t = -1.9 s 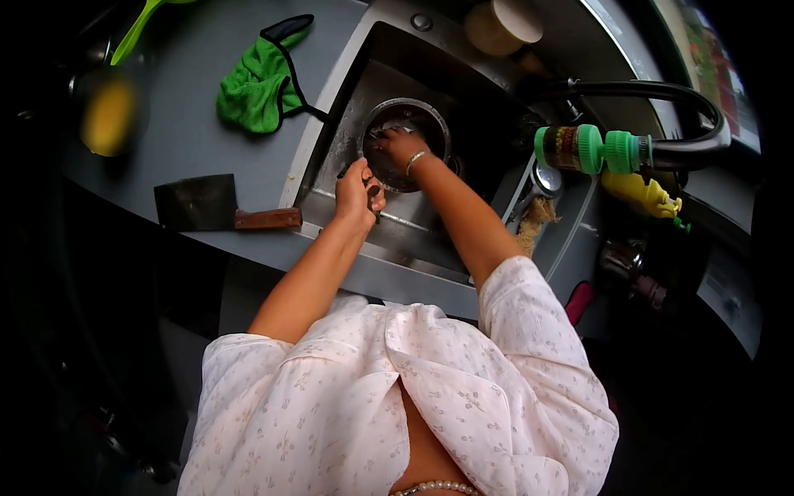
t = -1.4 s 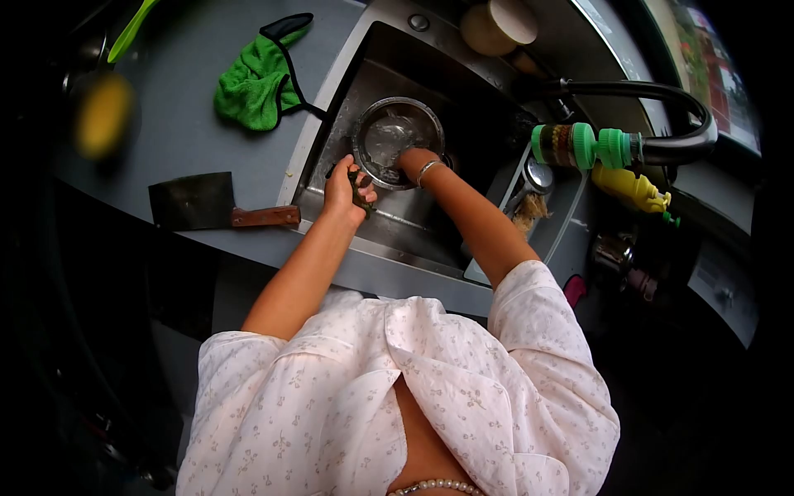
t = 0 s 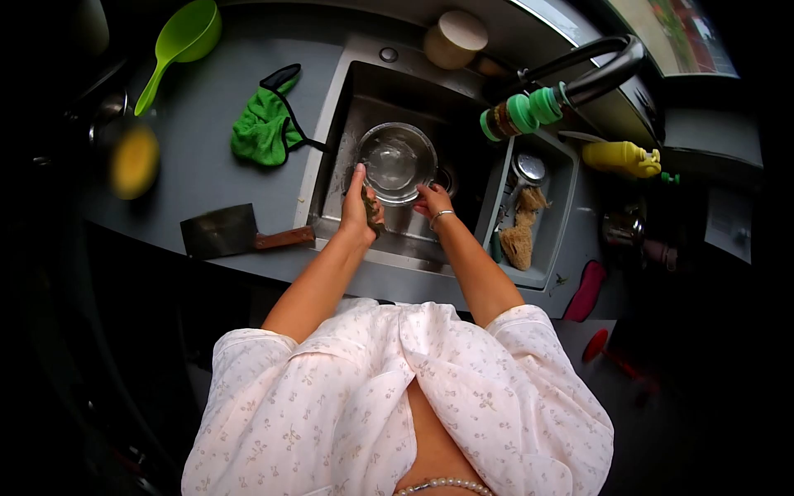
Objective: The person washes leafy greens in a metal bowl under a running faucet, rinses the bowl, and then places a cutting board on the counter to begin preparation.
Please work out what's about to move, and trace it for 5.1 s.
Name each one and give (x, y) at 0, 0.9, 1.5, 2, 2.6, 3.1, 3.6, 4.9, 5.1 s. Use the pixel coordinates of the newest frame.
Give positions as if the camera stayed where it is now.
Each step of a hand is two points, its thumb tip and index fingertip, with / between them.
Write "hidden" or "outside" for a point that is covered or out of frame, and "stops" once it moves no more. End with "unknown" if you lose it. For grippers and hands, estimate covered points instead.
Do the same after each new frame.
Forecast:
bunch of dark leafy greens: (370, 211) (348, 189) (364, 206) (406, 242) (352, 294) (207, 331) (146, 366) (85, 239) (78, 221)
stainless steel bowl: (396, 162) (411, 151) (474, 225) (583, 250) (596, 252) stops
yellow pumpkin half: (134, 162) (134, 162) (134, 162) (134, 162) (134, 162) (134, 162) (134, 162) (106, 166) (82, 139)
left hand: (357, 169)/(364, 198) (342, 154)/(339, 171) (352, 162)/(350, 179) (407, 207)/(401, 222) (334, 260)/(337, 286) (179, 311)/(188, 330) (129, 360)/(134, 370) (76, 222)/(76, 234) (72, 203)/(70, 215)
right hand: (416, 187)/(425, 185) (441, 179)/(444, 177) (486, 259)/(494, 265) (576, 281)/(580, 283) (589, 270)/(580, 263) (467, 249)/(459, 244) (176, 271)/(184, 257) (118, 163)/(128, 162) (94, 134)/(105, 130)

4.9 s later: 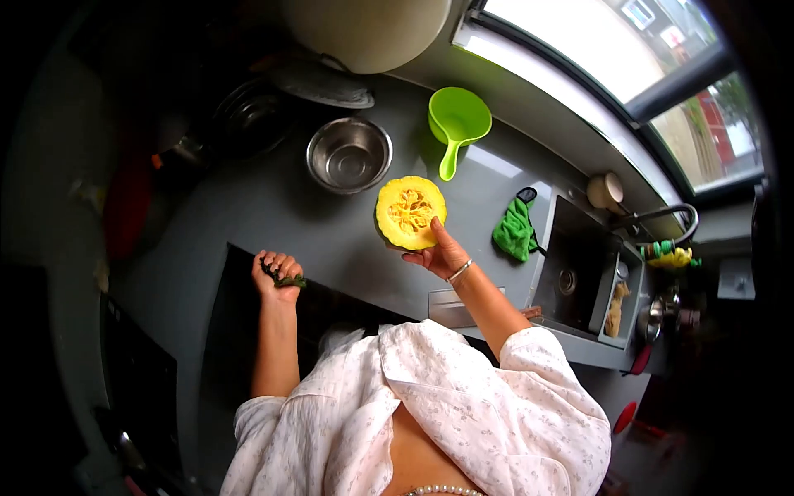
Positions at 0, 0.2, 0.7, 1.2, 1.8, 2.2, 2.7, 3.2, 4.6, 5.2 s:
bunch of dark leafy greens: (280, 277) (278, 251) (265, 250) (272, 244) stops
yellow pumpkin half: (411, 212) (412, 168) (403, 99) (423, 91) stops
stainless steel bowl: (349, 154) (349, 154) (349, 154) (349, 154) (349, 154) (349, 154) (349, 154) (310, 151) (206, 121) (206, 121)
green cloth with black trim: (515, 229) (515, 229) (515, 229) (515, 229) (515, 229) (515, 229) (515, 229) (515, 229) (451, 217) (425, 183)
left hand: (264, 250)/(267, 265) (265, 222)/(266, 238) (252, 220)/(252, 234) (259, 214)/(259, 228) (264, 210)/(262, 223) (276, 200)/(270, 216) (276, 197)/(269, 214) (267, 215)/(266, 229) (265, 202)/(262, 219) (270, 203)/(267, 219)
right hand: (437, 219)/(410, 217) (444, 177)/(411, 172) (416, 107)/(422, 107) (430, 95)/(428, 105) (405, 130)/(407, 132) (414, 198)/(436, 181) (430, 197)/(457, 169) (342, 160)/(342, 156) (458, 218)/(457, 203) (415, 198)/(406, 185)

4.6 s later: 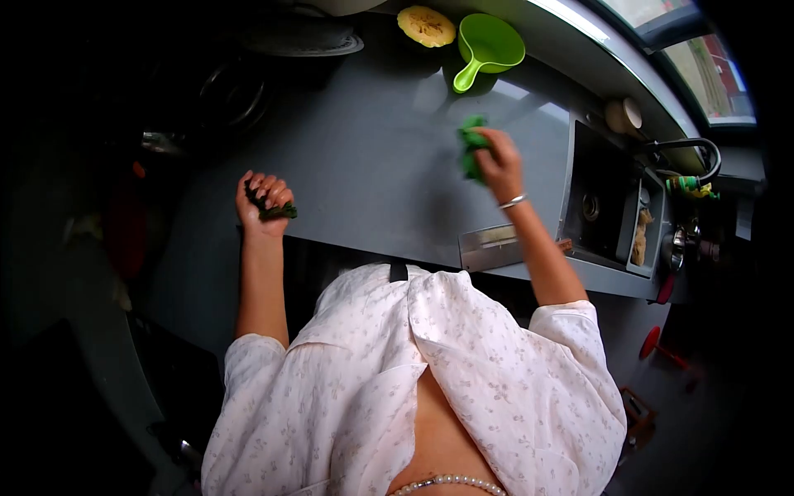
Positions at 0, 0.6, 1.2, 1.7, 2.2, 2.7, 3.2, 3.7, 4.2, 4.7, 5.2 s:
bunch of dark leafy greens: (268, 207) (272, 214) (285, 214) (293, 218) (297, 213) (245, 234) (235, 241) (245, 234) (343, 274) (431, 186) (426, 165)
green cloth with black trim: (474, 149) (431, 115) (375, 220) (522, 135) (553, 117) stops
round white cutting board: (335, 4) (335, 4) (335, 4) (335, 4) (335, 4) outside outside (596, 106) (526, 279) (438, 220) (420, 172)
left hand: (252, 170)/(253, 191) (259, 170)/(259, 189) (277, 160)/(274, 186) (284, 158)/(279, 187) (271, 158)/(271, 188) (203, 192)/(206, 216) (204, 186)/(204, 214) (230, 185)/(224, 213) (353, 228)/(357, 273) (468, 230)/(451, 170) (417, 166)/(431, 132)
right hand: (481, 150)/(479, 133) (425, 131)/(413, 118) (385, 254)/(364, 252) (522, 154)/(514, 137) outside unknown

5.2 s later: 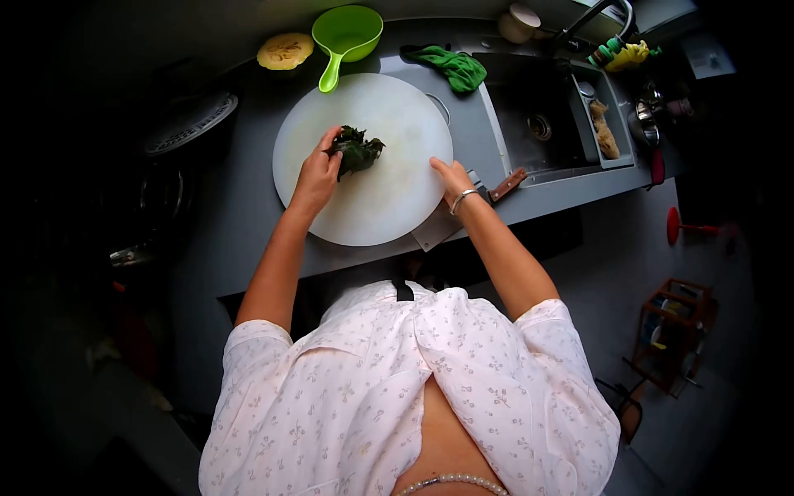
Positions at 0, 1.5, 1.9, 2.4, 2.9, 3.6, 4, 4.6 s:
round white cutting board: (362, 159) (354, 146) (351, 149) (370, 156) (391, 160) stops
cleaver with wooden handle: (457, 213) (467, 214) (489, 205) (435, 134) stops
left hand: (340, 154)/(340, 129) (311, 150)/(318, 136) (286, 146)/(270, 132) (321, 141)/(288, 124) (313, 145)/(295, 123) (578, 212)/(565, 222) (628, 240)/(622, 242) (649, 185)/(650, 175)
right hand: (432, 158)/(431, 163) (521, 218)/(519, 207) (542, 246)/(543, 231) (469, 192)/(476, 179) (459, 192)/(469, 174) (554, 320)/(554, 315) (601, 299)/(601, 294) (633, 300)/(632, 297)

